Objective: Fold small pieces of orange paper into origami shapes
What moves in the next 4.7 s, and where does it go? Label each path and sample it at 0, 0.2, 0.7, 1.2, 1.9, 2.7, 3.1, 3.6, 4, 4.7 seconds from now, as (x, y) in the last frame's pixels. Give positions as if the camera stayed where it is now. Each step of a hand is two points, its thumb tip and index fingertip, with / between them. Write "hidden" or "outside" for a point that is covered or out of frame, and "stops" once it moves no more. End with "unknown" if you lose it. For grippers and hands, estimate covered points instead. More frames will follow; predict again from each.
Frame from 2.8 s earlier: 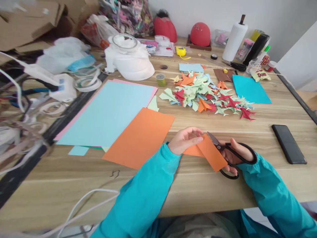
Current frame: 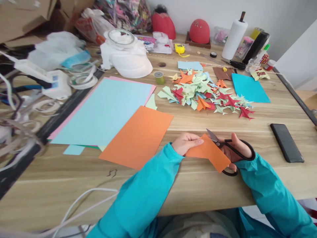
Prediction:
black-handled scissors: (228, 149) (228, 149) (228, 150) (228, 149) (233, 131) (232, 126) (241, 129) stops
small orange paper square: (198, 150) (198, 150) (198, 151) (198, 150) (206, 139) (206, 131) (212, 137) (219, 128) (226, 124) (207, 138)
orange paper offcut strip: (216, 154) (215, 154) (214, 156) (215, 156) (214, 154) (217, 151) (217, 159) (152, 125) (151, 135) (151, 135)
left hand: (206, 142)/(207, 144) (206, 141)/(207, 143) (206, 142)/(206, 144) (206, 142)/(207, 144) (202, 140)/(205, 136) (200, 134)/(198, 126) (204, 138)/(202, 132) (145, 124)/(154, 120) (198, 140)/(198, 129) (206, 141)/(203, 132)
right hand: (228, 132)/(206, 141) (229, 131)/(206, 139) (229, 132)/(205, 143) (229, 130)/(206, 140) (225, 132)/(229, 122) (235, 129)/(239, 127) (216, 137)/(213, 137) (227, 128)/(225, 132) (232, 125)/(229, 126) (212, 142)/(221, 144)

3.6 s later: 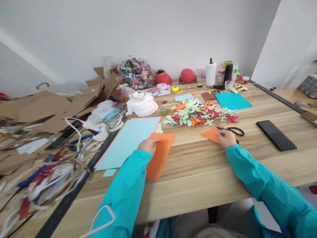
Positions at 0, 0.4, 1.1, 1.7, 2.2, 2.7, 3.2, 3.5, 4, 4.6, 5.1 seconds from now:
small orange paper square: (212, 135) (214, 129) (199, 142) (203, 144) (202, 146) (202, 146) (202, 141) (199, 138) (201, 139) (201, 140) (202, 141)
left hand: (155, 145)/(161, 141) (193, 145)/(193, 138) (198, 145)/(196, 139) (195, 142)/(187, 130) (199, 145)/(200, 140) (189, 137)/(191, 133) (200, 148)/(201, 141) (197, 144)/(198, 139) (199, 143)/(201, 142) (201, 143)/(199, 141) (199, 142)/(189, 144)
right hand: (217, 133)/(218, 137) (218, 129)/(218, 131) (203, 144)/(211, 145) (209, 135)/(213, 141) (204, 143)/(205, 140) (205, 141)/(207, 142) (210, 135)/(210, 134) (204, 146)/(204, 138) (204, 142)/(204, 140) (205, 142)/(212, 143) (205, 141)/(210, 134)

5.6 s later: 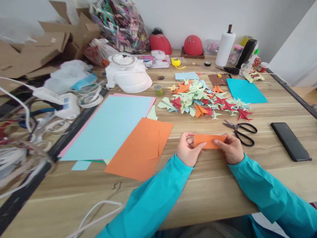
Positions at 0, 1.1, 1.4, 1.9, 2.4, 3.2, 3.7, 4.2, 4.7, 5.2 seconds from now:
small orange paper square: (210, 141) (210, 143) (209, 143) (210, 143) (210, 142) (215, 159) (215, 160) (216, 158) (216, 155) (216, 155)
left hand: (207, 142)/(194, 136) (204, 139)/(205, 140) (204, 139)/(205, 143) (204, 139)/(205, 141) (204, 139)/(206, 140) (213, 150)/(211, 157) (214, 150)/(207, 157) (214, 148)/(203, 154) (213, 148)/(201, 155) (210, 143)/(200, 155)
right hand: (215, 142)/(219, 142) (214, 142)/(220, 142) (215, 142)/(219, 142) (216, 140)/(219, 142) (217, 137)/(222, 143) (212, 153)/(213, 153) (212, 153)/(216, 154) (214, 152)/(218, 152) (215, 147)/(219, 150) (215, 148)/(219, 150)

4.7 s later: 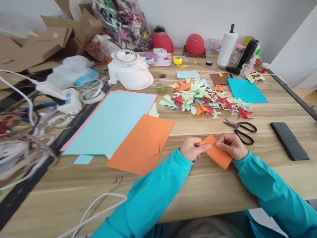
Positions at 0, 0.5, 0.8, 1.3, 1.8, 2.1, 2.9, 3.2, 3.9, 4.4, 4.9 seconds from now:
small orange paper square: (216, 152) (216, 152) (216, 149) (214, 150) (214, 150) (209, 144) (206, 138) (205, 139) (209, 148) (210, 146) (210, 144)
left hand: (213, 145)/(201, 152) (210, 140)/(200, 152) (205, 136)/(196, 148) (213, 142)/(208, 153) (216, 145)/(210, 154) (208, 140)/(204, 151) (205, 136)/(203, 148) (204, 137)/(203, 149) (212, 144)/(206, 154) (209, 142)/(203, 152) (214, 144)/(208, 153)
right hand: (215, 145)/(219, 147) (215, 145)/(219, 147) (215, 142)/(219, 145) (214, 143)/(217, 147) (214, 142)/(217, 145) (217, 139)/(217, 146) (213, 144)/(214, 146) (213, 143)/(215, 147) (213, 150)/(221, 160) (213, 148)/(218, 157) (213, 146)/(214, 155)

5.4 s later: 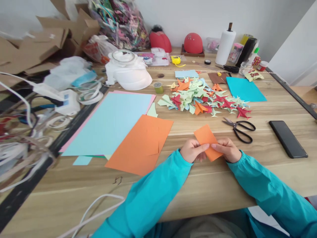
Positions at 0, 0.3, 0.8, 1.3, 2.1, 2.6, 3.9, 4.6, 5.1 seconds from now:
small orange paper square: (209, 143) (209, 143) (209, 142) (209, 139) (212, 136) (209, 142) (209, 146) (207, 136) (209, 138)
left hand: (213, 144)/(208, 153) (213, 145)/(207, 152) (214, 148)/(208, 155) (215, 148)/(211, 154) (215, 150)/(208, 155) (215, 151)/(208, 159) (207, 138)/(205, 154) (210, 140)/(207, 148) (212, 146)/(208, 150)
right hand: (211, 145)/(213, 154) (211, 145)/(214, 155) (211, 145)/(209, 153) (212, 143)/(209, 152) (214, 140)/(210, 148) (212, 146)/(210, 154) (212, 148)/(215, 157) (214, 142)/(214, 143) (210, 147)/(212, 149)

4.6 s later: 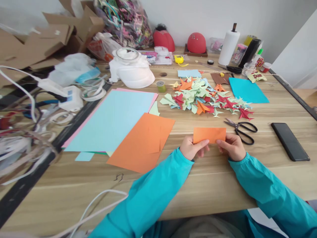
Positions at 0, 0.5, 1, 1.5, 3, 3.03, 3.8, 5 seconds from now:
small orange paper square: (210, 136) (211, 138) (212, 137) (219, 133) (211, 139) (211, 139) (206, 135) (204, 135)
left hand: (212, 140)/(209, 148) (214, 146)/(210, 150) (211, 145)/(207, 147) (207, 141)/(203, 143) (213, 143)/(208, 151) (213, 143)/(208, 151) (209, 139)/(205, 149) (211, 142)/(208, 145)
right hand: (216, 142)/(216, 143) (212, 147)/(213, 150) (213, 146)/(216, 148) (219, 140)/(222, 142) (211, 145)/(213, 148) (211, 146)/(213, 148) (216, 141)/(223, 143) (214, 142)/(217, 144)

